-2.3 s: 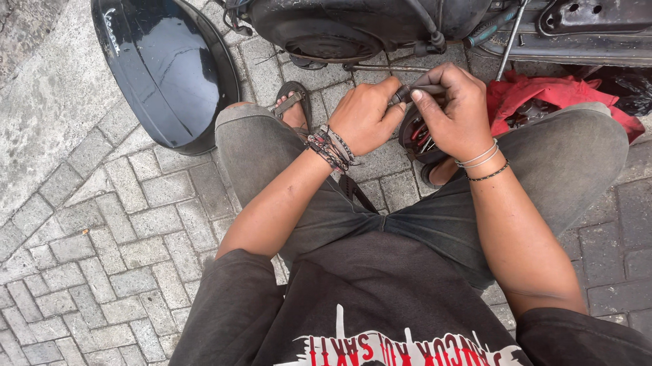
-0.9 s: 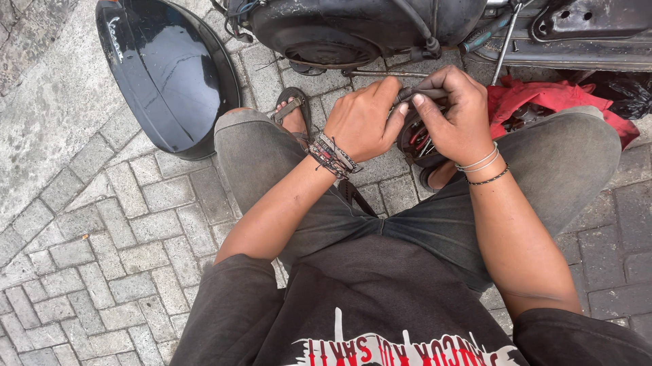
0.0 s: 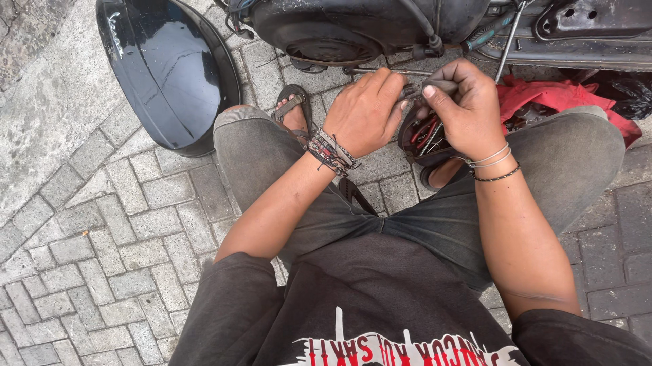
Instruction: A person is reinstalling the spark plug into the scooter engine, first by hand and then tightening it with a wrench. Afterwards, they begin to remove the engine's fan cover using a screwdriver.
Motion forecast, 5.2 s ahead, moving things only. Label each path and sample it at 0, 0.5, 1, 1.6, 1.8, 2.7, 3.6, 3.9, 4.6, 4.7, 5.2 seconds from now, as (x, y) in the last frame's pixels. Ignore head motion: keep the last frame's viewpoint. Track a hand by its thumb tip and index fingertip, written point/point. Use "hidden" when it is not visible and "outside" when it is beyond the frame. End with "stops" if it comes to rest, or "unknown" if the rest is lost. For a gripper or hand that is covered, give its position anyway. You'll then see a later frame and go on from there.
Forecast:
spark plug: (410, 93) (388, 94) (343, 50) (331, 38) (343, 44) outside outside hidden hidden hidden hidden
dark folded piece of sandpaper: (439, 86) (453, 89) (445, 88) hidden hidden hidden hidden hidden hidden hidden hidden
black plastic cylinder shroud: (430, 17) (430, 17) (430, 17) (430, 17) (430, 17) outside outside outside (415, 5) stops
dark ignition cable with cap: (407, 5) (407, 5) (407, 5) outside outside outside outside outside outside outside outside
left hand: (404, 103)/(398, 88) (393, 102)/(391, 86) (361, 48)/(345, 51) (349, 35)/(339, 29) (361, 35)/(349, 18) outside outside outside outside outside outside
right hand: (424, 88)/(434, 89) (435, 85)/(444, 93) (428, 103)/(439, 86) (438, 35)/(447, 24) outside outside outside outside outside outside outside

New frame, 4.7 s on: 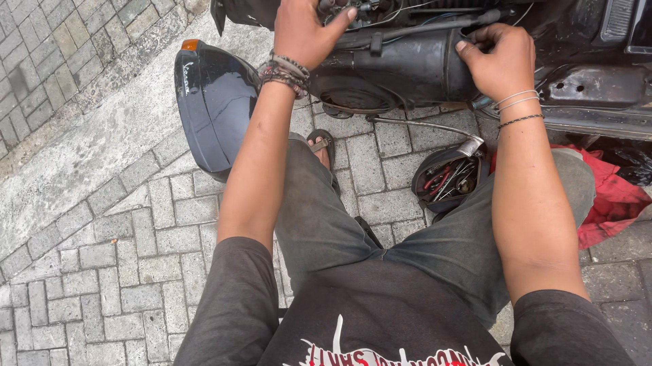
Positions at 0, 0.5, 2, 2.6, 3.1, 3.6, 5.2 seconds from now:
dark ignition cable with cap: (367, 41) (356, 34) hidden (429, 17) (356, 8) outside hidden
left hand: (355, 13)/(341, 11) (358, 42)/(345, 38) unknown

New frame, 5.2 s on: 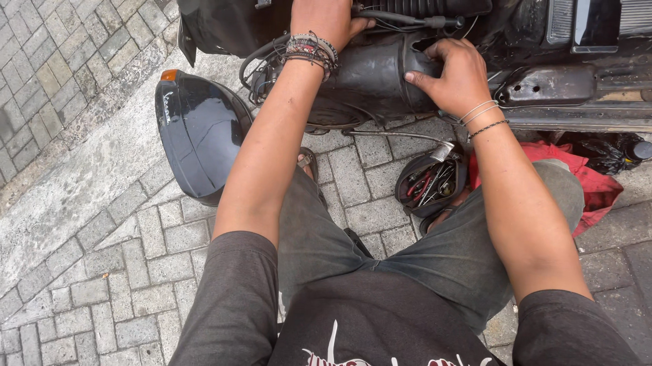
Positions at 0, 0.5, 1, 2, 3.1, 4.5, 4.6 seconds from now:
spark plug: hidden hidden (283, 74) (327, 105) (270, 114) (331, 128) (327, 129)
black plastic cylinder shroud: (385, 73) (389, 73) (391, 73) (394, 71) (432, 68) (423, 178) (421, 182)

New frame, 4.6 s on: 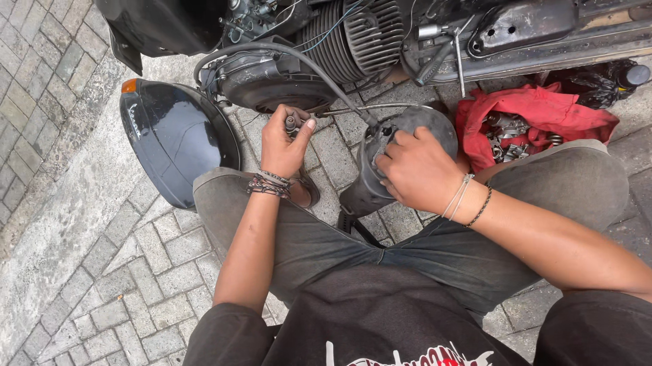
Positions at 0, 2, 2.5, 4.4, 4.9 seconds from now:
spark plug: (292, 124) hidden (243, 159) (127, 224) (188, 170)
black plastic cylinder shroud: (403, 161) (340, 172) (358, 168) (340, 192) (312, 182)
right hand: (387, 186)/(388, 168) (348, 193)/(350, 174) (388, 194)/(398, 193) (342, 168)/(342, 166) (281, 171)/(288, 170)

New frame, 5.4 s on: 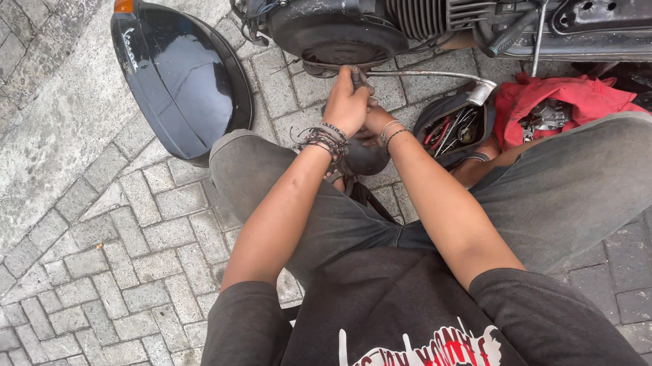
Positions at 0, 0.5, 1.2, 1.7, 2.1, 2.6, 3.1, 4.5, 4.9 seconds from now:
spark plug: (358, 79) (378, 123) (487, 74) (541, 43) (574, 17) hidden hidden (502, 44) (511, 41)
dark folded piece of sandpaper: hidden hidden hidden hidden hidden hidden hidden (506, 23) (491, 26)
black plastic cylinder shroud: (365, 150) (389, 148) stops
dark ignition cable with cap: hidden hidden outside outside outside outside outside (300, 53) (300, 53)
left hand: (362, 91)/(361, 84) (380, 128)/(374, 122) (494, 82)/(490, 71) (544, 52)/(548, 29) (547, 58)/(538, 28) (517, 53)/(515, 30) outside (520, 35)/(512, 28) (501, 19)/(499, 21)
right hand: (354, 110)/(353, 114) (387, 107)/(387, 110) (544, 85)/(562, 71) (544, 57)/(547, 37) (562, 26)/(565, 34) (545, 34)/(564, 29) outside (492, 60)/(489, 21) (499, 63)/outside

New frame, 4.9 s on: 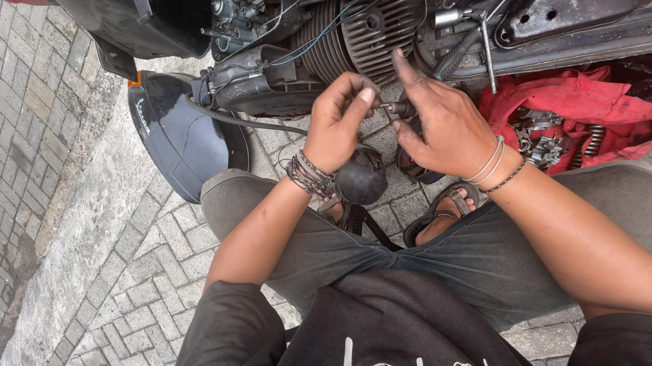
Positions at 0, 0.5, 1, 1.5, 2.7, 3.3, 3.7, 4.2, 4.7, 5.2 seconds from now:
spark plug: (397, 108) (402, 106) (397, 107) (450, 39) (389, 3) (387, 4) (389, 5) (391, 7) (388, 6) hidden
dark folded piece of sandpaper: (371, 101) (376, 99) (383, 105) hidden hidden hidden hidden hidden hidden hidden
left hand: (375, 95)/(379, 93) (380, 90)/(383, 100) (386, 98)/(372, 108) (376, 75)/(361, 69) (383, 113)/(365, 94) (384, 109)/(372, 85) (385, 109)/(369, 87) (379, 101)/(363, 75) (381, 98)/(365, 72) (380, 98)/(362, 76)
right hand: (397, 125)/(397, 51) (400, 117)/(417, 121) (406, 106)/(412, 120) (453, 45)/(466, 38) (386, 14)/(395, 3) (375, 9)/outside (371, 4)/(405, 10) (374, 11)/(410, 6) (380, 11)/(402, 10) (373, 2)/(410, 13)

